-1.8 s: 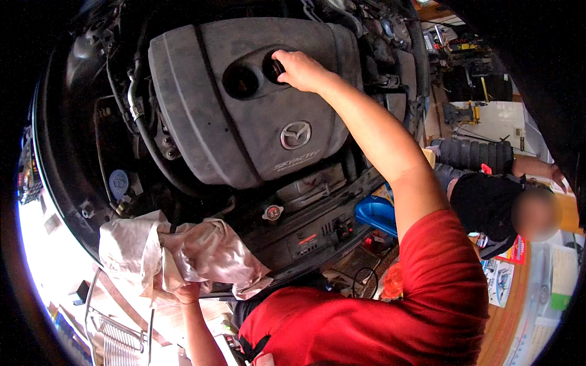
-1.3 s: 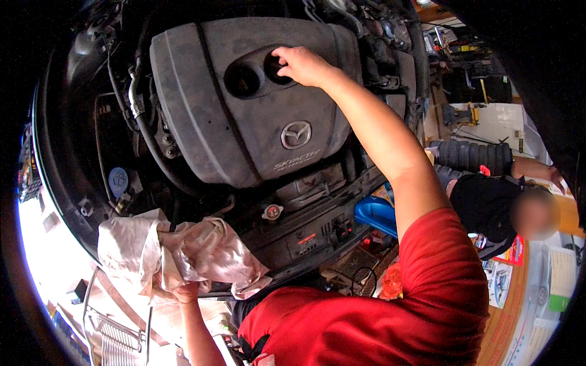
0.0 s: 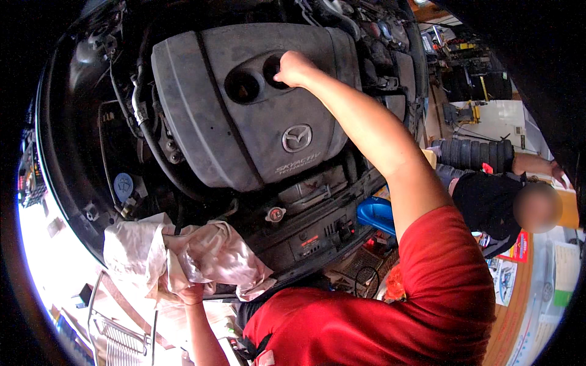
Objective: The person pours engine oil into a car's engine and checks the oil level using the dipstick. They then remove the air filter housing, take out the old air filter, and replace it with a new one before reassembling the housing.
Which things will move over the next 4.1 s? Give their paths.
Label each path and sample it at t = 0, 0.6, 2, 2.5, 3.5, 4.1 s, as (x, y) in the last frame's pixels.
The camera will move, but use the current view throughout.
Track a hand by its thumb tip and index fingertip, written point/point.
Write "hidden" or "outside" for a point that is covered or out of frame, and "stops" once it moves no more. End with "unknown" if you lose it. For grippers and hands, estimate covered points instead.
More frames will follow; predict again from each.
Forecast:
right hand: (274, 79)/(284, 72) (278, 66)/(278, 66) (271, 71)/(283, 76) (276, 76)/(276, 77) (274, 78)/(278, 71) (275, 68)/(274, 66)

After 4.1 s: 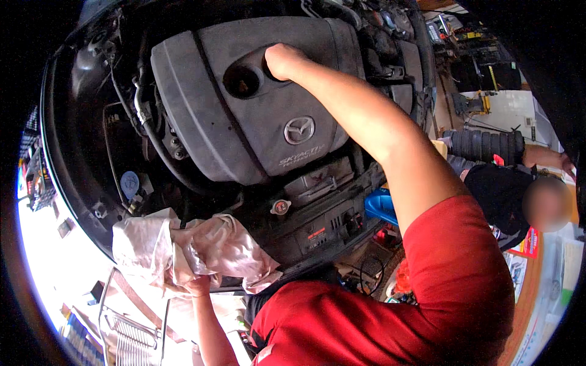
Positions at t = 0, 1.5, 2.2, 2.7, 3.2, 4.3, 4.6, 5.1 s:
black oil filler cap: (275, 66) (275, 60) (281, 64) (287, 68) stops
white cloth rag: (190, 250) (191, 249) (161, 233) (155, 234) (216, 262) (218, 267) stops
clear cut-bottle funnel with red neck: hidden hidden (184, 249) (203, 229) (364, 268) (434, 284) (460, 249) (473, 194)
blue engine oil jug: (381, 207) (381, 207) (381, 207) (381, 207) (381, 207) (391, 181) (391, 190) (424, 196)
left hand: (202, 260)/(183, 253) (199, 262)/(181, 254) (189, 253)/(171, 252) (189, 252)/(157, 242) (285, 287)/(281, 262) (384, 208)/(381, 193) (378, 214)/(378, 205) (412, 219)/(411, 206)
right hand: (276, 63)/(275, 61) (272, 70)/(275, 66) (203, 267)/(210, 263) (227, 260)/(230, 255) (365, 279)/(362, 274) (430, 299)/(429, 298) (458, 263)/(457, 262) (476, 207)/(473, 207)

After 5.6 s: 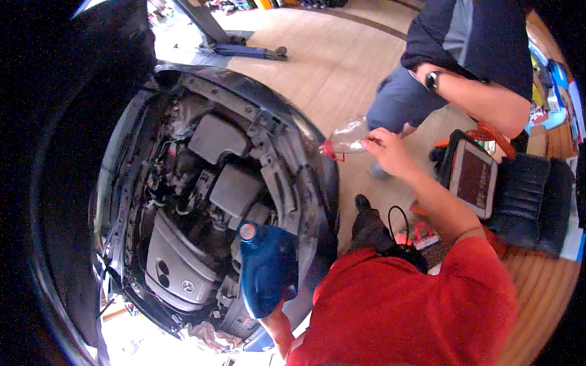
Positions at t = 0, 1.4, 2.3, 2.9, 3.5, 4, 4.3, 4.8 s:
clear cut-bottle funnel with red neck: (346, 139) (342, 17) outside outside outside outside (182, 0) (162, 14)
blue engine oil jug: (268, 270) (288, 5) outside outside outside outside (167, 4) (153, 12)
left hand: (280, 288)/(266, 276) (292, 26)/(285, 26) outside outside outside outside/(184, 0) (171, 5)/(169, 7) (155, 13)/(154, 15)
right hand: (365, 141)/(368, 140) outside outside outside outside outside outside (160, 9)/(161, 9)

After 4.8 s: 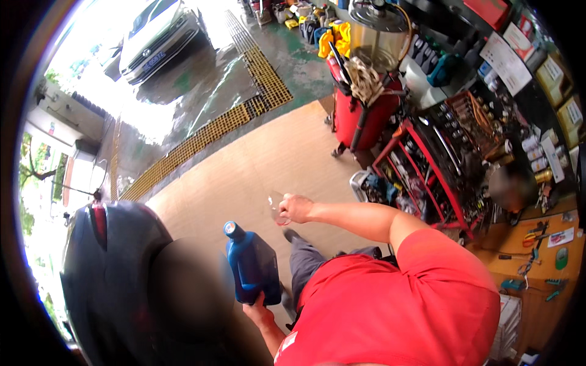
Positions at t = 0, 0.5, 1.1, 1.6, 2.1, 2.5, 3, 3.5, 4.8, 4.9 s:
clear cut-bottle funnel with red neck: (279, 208) (281, 115) (304, 71) (350, 72) (385, 75) (384, 70) (382, 72) (382, 72) hidden hidden
blue engine oil jug: (253, 267) (216, 141) (237, 51) (278, 35) (309, 44) (324, 45) (308, 25) (283, 33) (303, 145) (326, 153)
left hand: (263, 293)/(254, 287) (211, 159)/(207, 154) (227, 57)/(226, 57) (265, 35)/(264, 34) (300, 38)/(300, 39) (316, 41)/(316, 40) (295, 29)/(295, 27) (269, 34)/(273, 33) (299, 124)/(312, 134) (314, 126)/(329, 136)
right hand: (282, 216)/(283, 213) (273, 108)/(275, 109) (296, 60)/(299, 62) (341, 53)/(342, 55) (377, 59)/(378, 61) (375, 54)/(377, 56) (322, 27)/(328, 25) (285, 33)/(298, 32) (293, 175)/(294, 188) (321, 194)/(322, 203)

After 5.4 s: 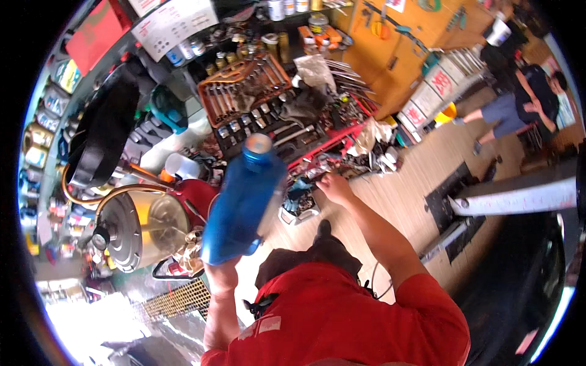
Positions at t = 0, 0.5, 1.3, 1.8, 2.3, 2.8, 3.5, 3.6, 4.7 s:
blue engine oil jug: (244, 203) (173, 115) (183, 105) (184, 92) hidden hidden hidden hidden hidden
left hand: (239, 245)/(232, 231) (184, 142)/(174, 139) (190, 115)/(184, 118) (224, 113)/(216, 111) (321, 139)/(316, 135) (455, 171)/(462, 163) (476, 131)/(475, 128) (478, 130)/(477, 127) (488, 93)/(485, 92)
right hand: (318, 184)/(326, 182) (292, 147)/(303, 147) (299, 156)/(306, 151) (293, 155)/(303, 151) (320, 152)/(327, 147) (435, 165)/(434, 156) (499, 179)/(498, 182) (499, 178)/(499, 181) (508, 144)/(507, 148)

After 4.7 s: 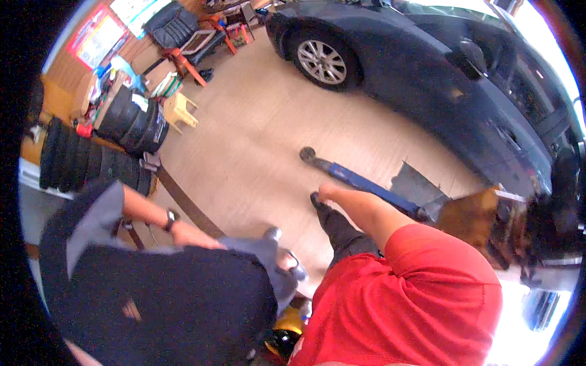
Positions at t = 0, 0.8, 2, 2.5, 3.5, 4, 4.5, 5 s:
left hand: (260, 304)/(258, 303) (221, 177)/(221, 179) (204, 50)/(205, 52) (241, 13)/(243, 14) (314, 9)/(315, 11) (317, 13)/(317, 14) (312, 3)/(313, 4) (295, 0)/(293, 5)
right hand: (316, 203)/(323, 201) (259, 91)/(266, 91) (249, 25)/(251, 28) (257, 4)/(258, 6) (287, 2)/(289, 3) (289, 7)/(288, 8) (288, 3)/(288, 5) outside

